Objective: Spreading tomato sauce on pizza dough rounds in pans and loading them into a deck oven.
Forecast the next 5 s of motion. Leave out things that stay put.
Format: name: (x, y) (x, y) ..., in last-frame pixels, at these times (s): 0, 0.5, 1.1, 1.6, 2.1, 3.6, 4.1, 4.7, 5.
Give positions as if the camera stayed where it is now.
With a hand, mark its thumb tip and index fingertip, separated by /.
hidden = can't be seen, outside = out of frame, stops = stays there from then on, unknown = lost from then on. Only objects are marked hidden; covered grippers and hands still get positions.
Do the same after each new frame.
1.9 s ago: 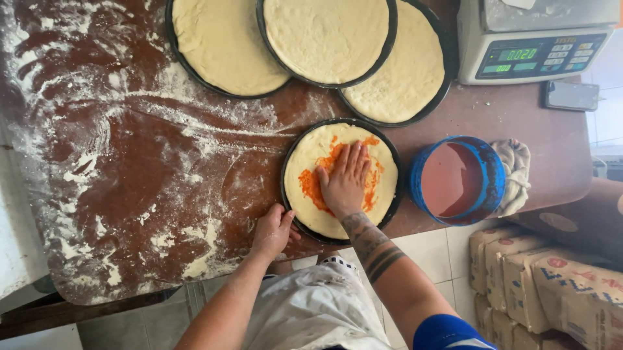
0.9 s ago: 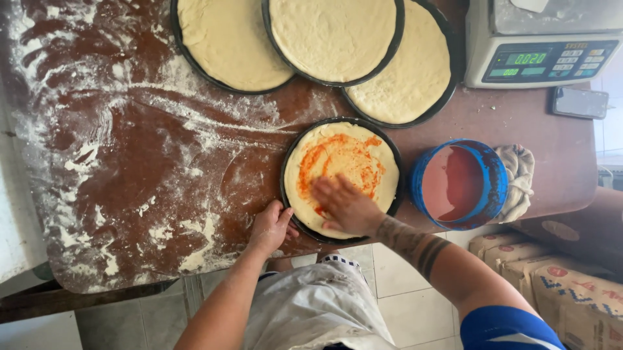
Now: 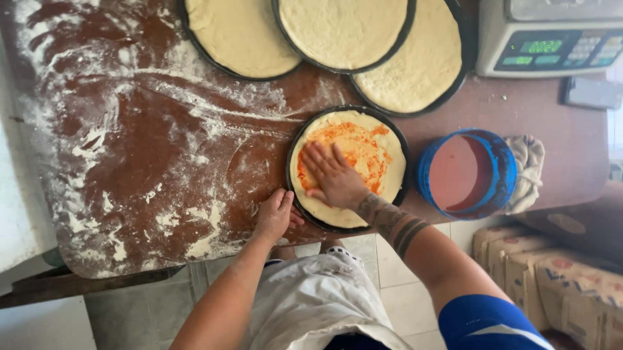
round black pan of pizza dough: (349, 168) (347, 169) (328, 170) (330, 177) (332, 175) (343, 180) stops
left hand: (291, 192)/(294, 204) (296, 164)/(286, 169) (308, 228)/(309, 238) (288, 224)/(295, 238) (278, 200)/(274, 209) (271, 237)/(281, 242) (265, 245)/(274, 248) (238, 269)/(245, 269) (239, 280)/(248, 281)
right hand: (304, 202)/(299, 157) (333, 206)/(330, 162) (328, 221)/(328, 178) (326, 187)/(338, 149) (327, 185)/(351, 153) (312, 185)/(330, 147) (312, 229)/(303, 187) (331, 235)/(313, 195) (313, 249)/(293, 208)

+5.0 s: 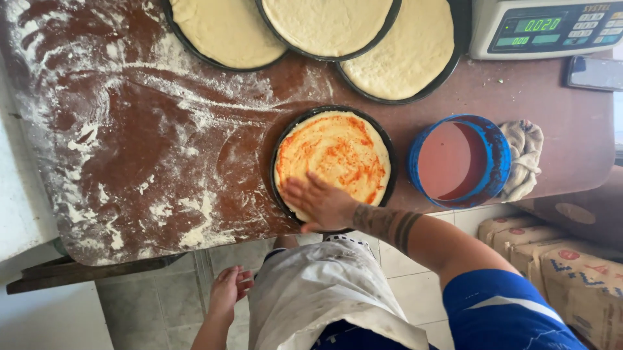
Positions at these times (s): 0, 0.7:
left hand: (235, 268)/(243, 269) (251, 267)/(259, 268)
right hand: (301, 237)/(282, 197) (342, 203)/(362, 169)

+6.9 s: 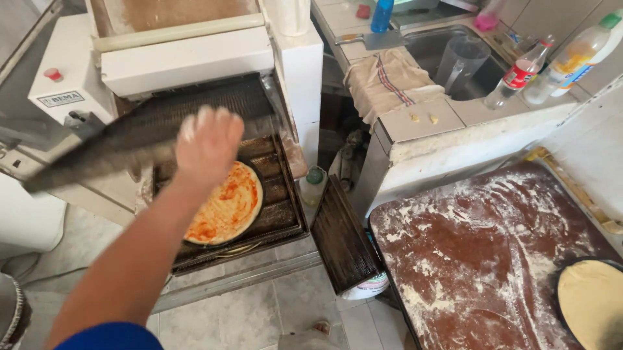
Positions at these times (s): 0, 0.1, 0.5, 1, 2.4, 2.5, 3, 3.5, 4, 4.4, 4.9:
dark rectangular baking tray: (156, 133) (183, 151) (221, 177) hidden hidden hidden hidden hidden hidden hidden hidden
left hand: (243, 134)/(234, 128) (254, 170)/(249, 171) (279, 247)/(267, 230) (370, 288)/(373, 272) outside outside outside outside outside/(479, 348) outside/(469, 349) outside

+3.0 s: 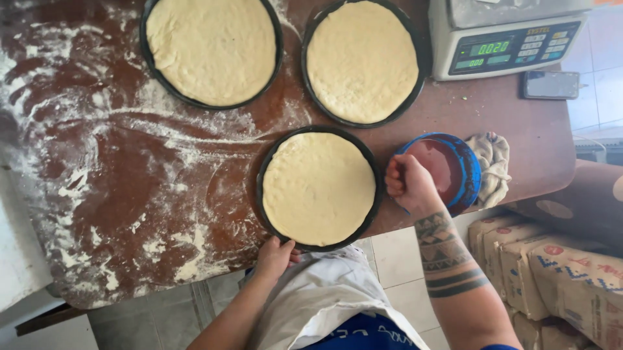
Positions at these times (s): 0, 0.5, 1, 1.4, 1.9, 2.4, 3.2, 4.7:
round black pan of pizza dough: (319, 189) (312, 191) (305, 189) (305, 187) (303, 185) stops
left hand: (295, 242)/(294, 244) (271, 232)/(277, 241) (259, 202)/(257, 206) (257, 208)/(258, 215) (263, 219)/(262, 229) (261, 218)/(260, 229) (254, 194)/(252, 209) (253, 195)/(250, 209)
right hand: (394, 156)/(391, 165) (290, 175)/(292, 182) (329, 183)/(333, 184) (327, 211)/(330, 189) (421, 159)/(418, 159) (413, 162)/(410, 177) (314, 215)/(326, 186) (289, 167)/(316, 141)

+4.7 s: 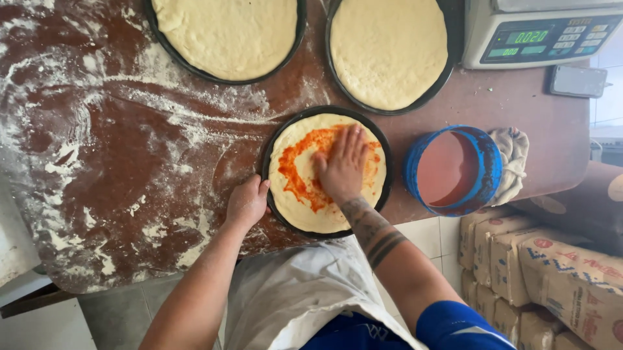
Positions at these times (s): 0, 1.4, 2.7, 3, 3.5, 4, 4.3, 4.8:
round black pan of pizza dough: (327, 173) (327, 174) (327, 177) (328, 173) (317, 173) (329, 166) (337, 170) (343, 178)
left hand: (272, 182)/(267, 197) (270, 182)/(269, 197) (267, 181)/(269, 196) (273, 180)/(269, 194) (301, 235)/(304, 247) (277, 195)/(274, 204) (313, 229)/(313, 244) (289, 209)/(290, 221)
right hand: (311, 155)/(342, 127) (279, 213)/(275, 169) (322, 224)/(302, 184) (328, 265)/(296, 227) (332, 200)/(342, 162) (327, 204)/(345, 171) (330, 190)/(356, 162) (318, 176)/(350, 152)

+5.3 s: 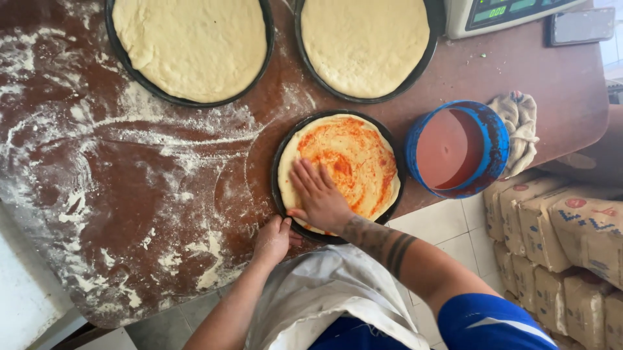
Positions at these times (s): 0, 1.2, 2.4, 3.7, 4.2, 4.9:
round black pan of pizza dough: (338, 175) (340, 174) (311, 180) (145, 222) stops
round black pan of pizza dough: (190, 41) (190, 41) (190, 41) (235, 92) (309, 171) (316, 171)
left hand: (294, 219)/(293, 230) (272, 210)/(285, 223) (261, 217)/(260, 232) (281, 156)/(279, 159) (354, 216)/(348, 206) (375, 190)/(364, 157)
right hand: (283, 209)/(290, 164) (328, 253)/(312, 212) (348, 208)/(353, 179) (477, 154)/(472, 148) (463, 144)/(462, 139) (471, 152)/(470, 146)

